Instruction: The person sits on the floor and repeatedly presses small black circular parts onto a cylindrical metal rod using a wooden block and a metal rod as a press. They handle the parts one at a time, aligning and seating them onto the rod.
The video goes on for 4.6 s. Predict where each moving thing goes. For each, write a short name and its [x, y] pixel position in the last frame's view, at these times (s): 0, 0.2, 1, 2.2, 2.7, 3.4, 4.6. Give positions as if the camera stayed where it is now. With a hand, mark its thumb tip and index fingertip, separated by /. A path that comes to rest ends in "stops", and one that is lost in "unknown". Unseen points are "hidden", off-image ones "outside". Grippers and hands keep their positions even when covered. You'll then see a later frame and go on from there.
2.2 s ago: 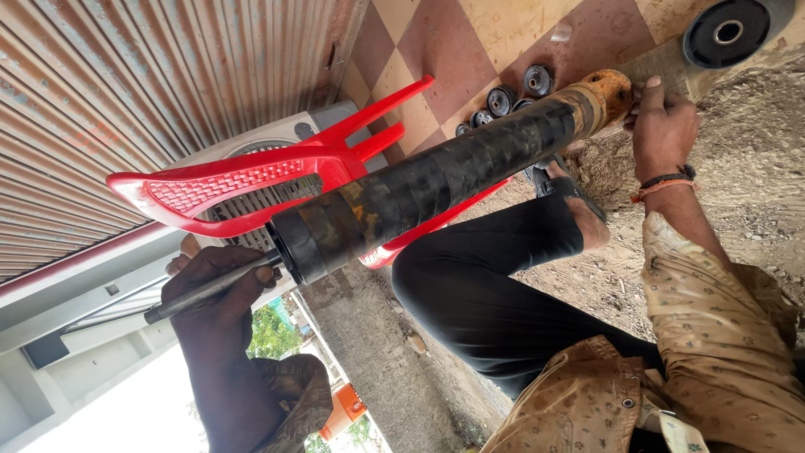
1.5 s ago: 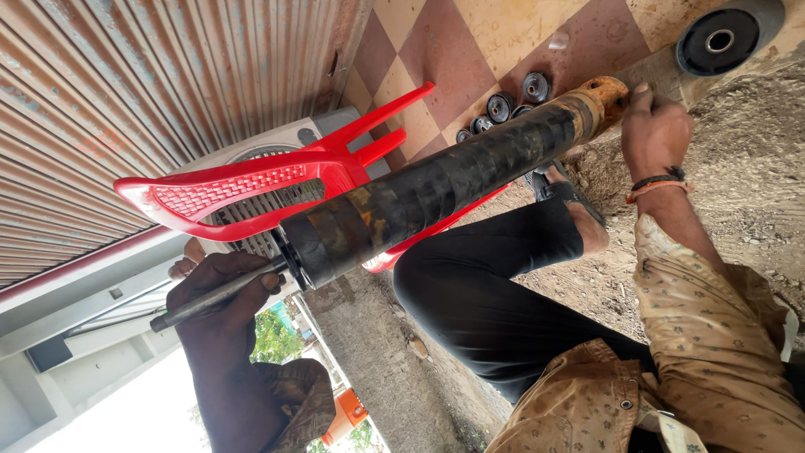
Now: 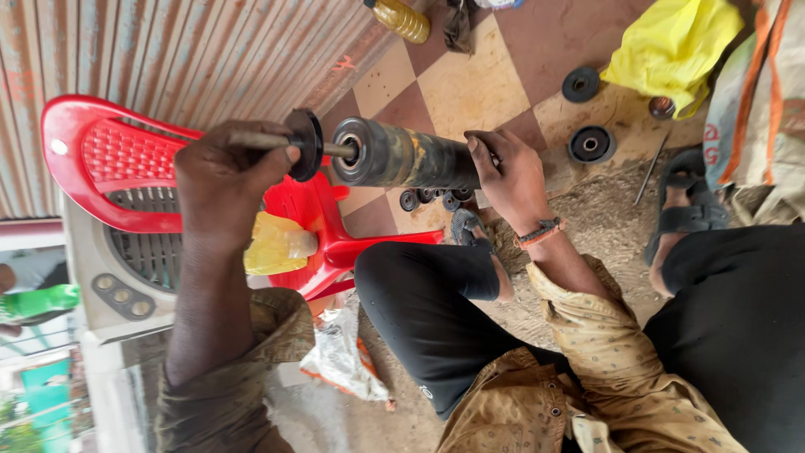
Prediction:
black plastic impeller disc: [303, 145] [271, 106] [522, 219] [637, 174] stops
black diffuser cup with metal ring: [352, 151] [352, 151] [352, 151] [395, 132] [391, 127] [384, 103] [491, 66]
left hand: [287, 152]/[279, 135] [232, 122]/[222, 109] [458, 267]/[440, 243] [445, 161]/[370, 117] [433, 135]/[388, 107] [434, 109]/[391, 83] [436, 161]/[361, 113]
right hand: [472, 140]/[470, 133] [473, 148]/[471, 136] [504, 229]/[495, 217] [469, 124]/[483, 100] [380, 162]/[378, 96] [378, 133]/[381, 79] [558, 35]/[539, 1]

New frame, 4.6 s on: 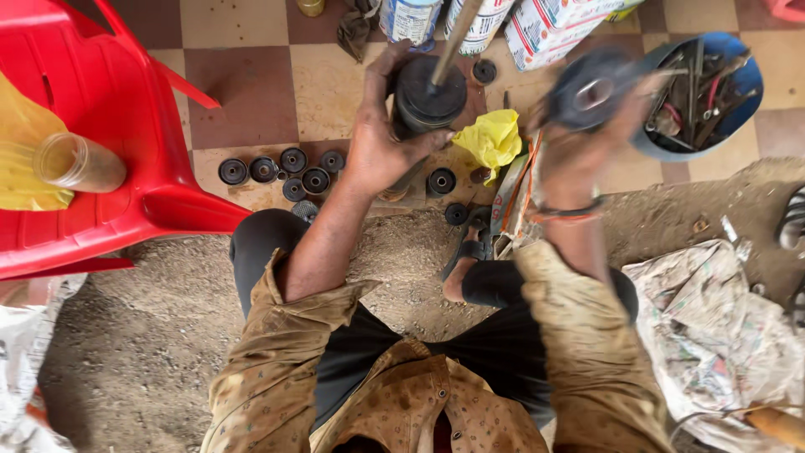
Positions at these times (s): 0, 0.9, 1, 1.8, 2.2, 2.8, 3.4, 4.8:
black diffuser cup with metal ring: [591, 91] hidden hidden [430, 273] stops
black plastic impeller disc: [430, 89] [415, 92] [416, 91] [432, 83] [408, 83] [374, 88] [341, 101] [338, 92]
left hand: [452, 137]/[403, 49] [411, 99]/[407, 71] [412, 94]/[409, 67] [419, 75]/[421, 42] [392, 74]/[396, 56] [361, 84]/[364, 57] [332, 91]/[331, 65] [338, 90]/[331, 62]
right hand: [639, 99]/[608, 72] [452, 217]/[478, 199] [450, 223]/[479, 202] [451, 208]/[480, 199] [433, 201]/[431, 198] [409, 181]/[403, 180] [404, 185]/[401, 188] [405, 191]/[389, 193]

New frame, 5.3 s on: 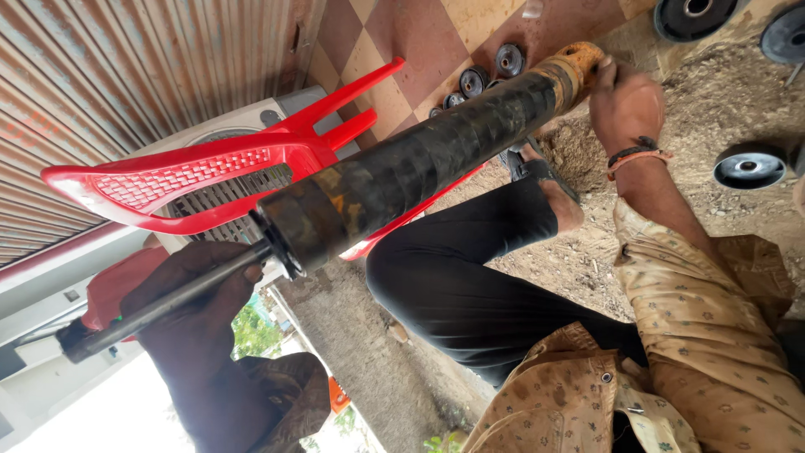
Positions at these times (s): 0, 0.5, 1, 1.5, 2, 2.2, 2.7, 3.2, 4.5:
black plastic impeller disc: [275, 244] [283, 220] [177, 245] [98, 316] [105, 361] [111, 377] [257, 352] [287, 187] [281, 192]
left hand: [251, 268]/[237, 249] [277, 242]/[247, 218] [164, 261]/[147, 244] [96, 326]/[77, 300] [134, 358]/[80, 355] [143, 367]/[75, 378] [286, 359]/[231, 375] [137, 354]/[83, 338] [310, 204]/[287, 179]
right hand: [607, 56]/[606, 75] [585, 21]/[589, 22] [380, 203]/[366, 174] [284, 289]/[190, 267] [343, 251]/[268, 207] [331, 255]/[248, 214] [268, 379]/[241, 296] [272, 214]/[251, 117] [267, 208]/[256, 131]

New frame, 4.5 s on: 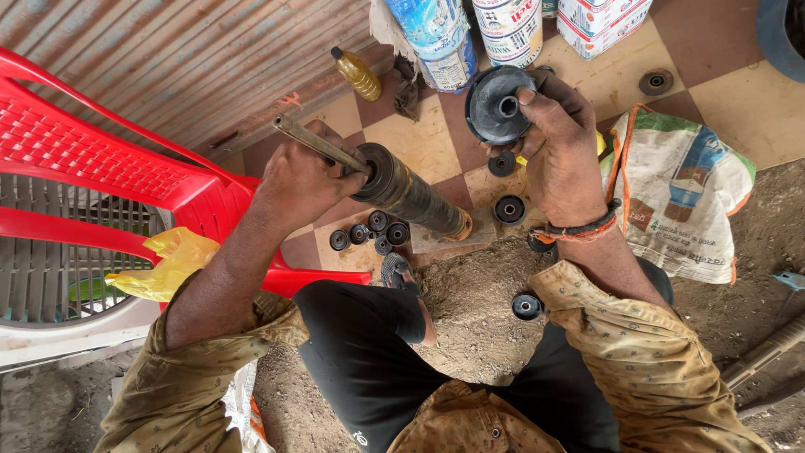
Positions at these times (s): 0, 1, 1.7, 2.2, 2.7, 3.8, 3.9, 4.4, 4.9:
black plastic impeller disc: [501, 106] [492, 109] [448, 140] [436, 150] [517, 106] [486, 122] [487, 123] [490, 121] [467, 164]
left hand: [361, 181]/[351, 160] [332, 157]/[325, 145] [272, 111]/[269, 98] [245, 120]/[236, 104] [504, 310]/[500, 303] [240, 242]/[233, 237] [236, 248]/[231, 240] [219, 261]/[213, 258] [295, 242]/[281, 235]
right hand: [531, 94]/[508, 85] [520, 99]/[498, 86] [467, 130]/[450, 124] [451, 141]/[436, 132] [540, 102]/[518, 95] [501, 121]/[491, 126] [502, 122]/[492, 127] [503, 124]/[493, 124] [469, 150]/[463, 130]

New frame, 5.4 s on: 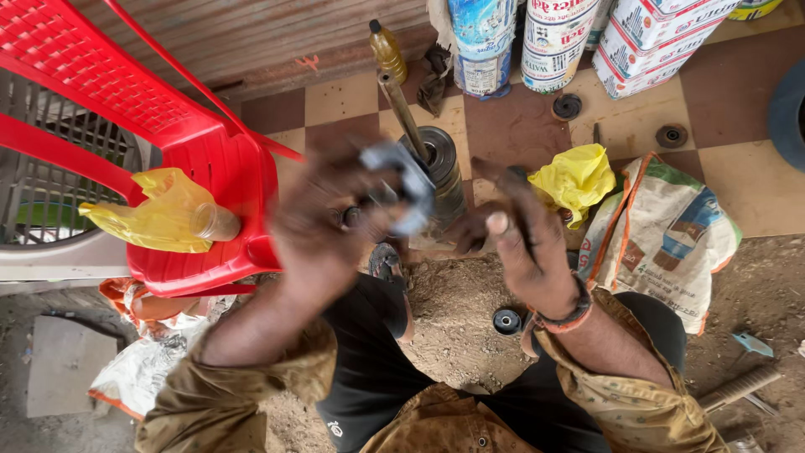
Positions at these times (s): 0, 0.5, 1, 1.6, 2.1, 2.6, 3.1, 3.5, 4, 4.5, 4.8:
black plastic impeller disc: [398, 189] [381, 77] [426, 155] [410, 156] [387, 159] [364, 169] [348, 170] [343, 171] [337, 171] [329, 160] [333, 165]
left hand: [407, 201]/[392, 167] [387, 79]/[376, 50] [407, 128]/[391, 67] [396, 152]/[390, 134] [367, 159]/[371, 142] [345, 169]/[347, 148] [330, 169]/[326, 149] [323, 170]/[317, 150] [318, 170]/[310, 150] [310, 161]/[302, 141] [312, 165]/[305, 145]
right hand: [494, 214]/[487, 167] [514, 170]/[511, 133] [497, 175]/[492, 150] [527, 139]/[517, 131] [485, 232]/[485, 232] [481, 223]/[478, 227] [475, 227]/[472, 235] [475, 221]/[473, 232] [478, 230]/[470, 228] stops

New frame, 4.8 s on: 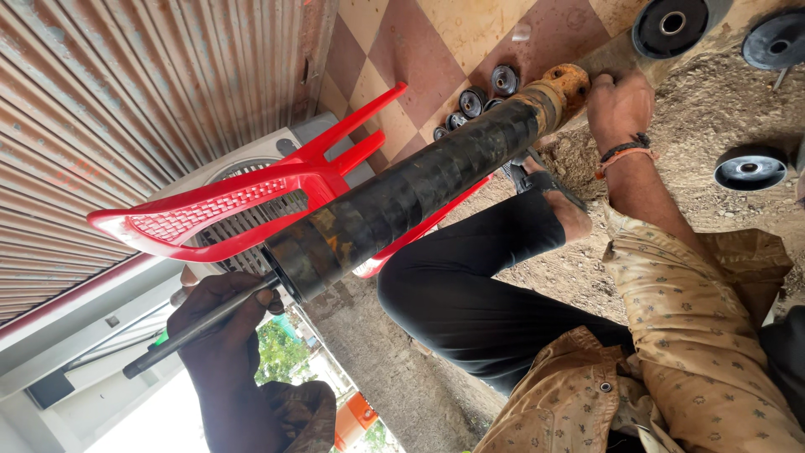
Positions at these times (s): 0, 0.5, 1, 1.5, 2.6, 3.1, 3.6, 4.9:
left hand: [262, 296]/[251, 279] [262, 297]/[250, 279] [257, 295]/[245, 277] [255, 295]/[245, 278] [254, 297]/[243, 279] [256, 296]/[244, 280] [255, 298]/[245, 282] [333, 303]/[312, 290]
right hand: [602, 72]/[595, 68] [602, 69]/[595, 66] [605, 75]/[594, 69] [606, 75]/[594, 68] [601, 71]/[595, 66] [603, 72]/[593, 67] [603, 72]/[595, 67] [772, 110]/[777, 101]

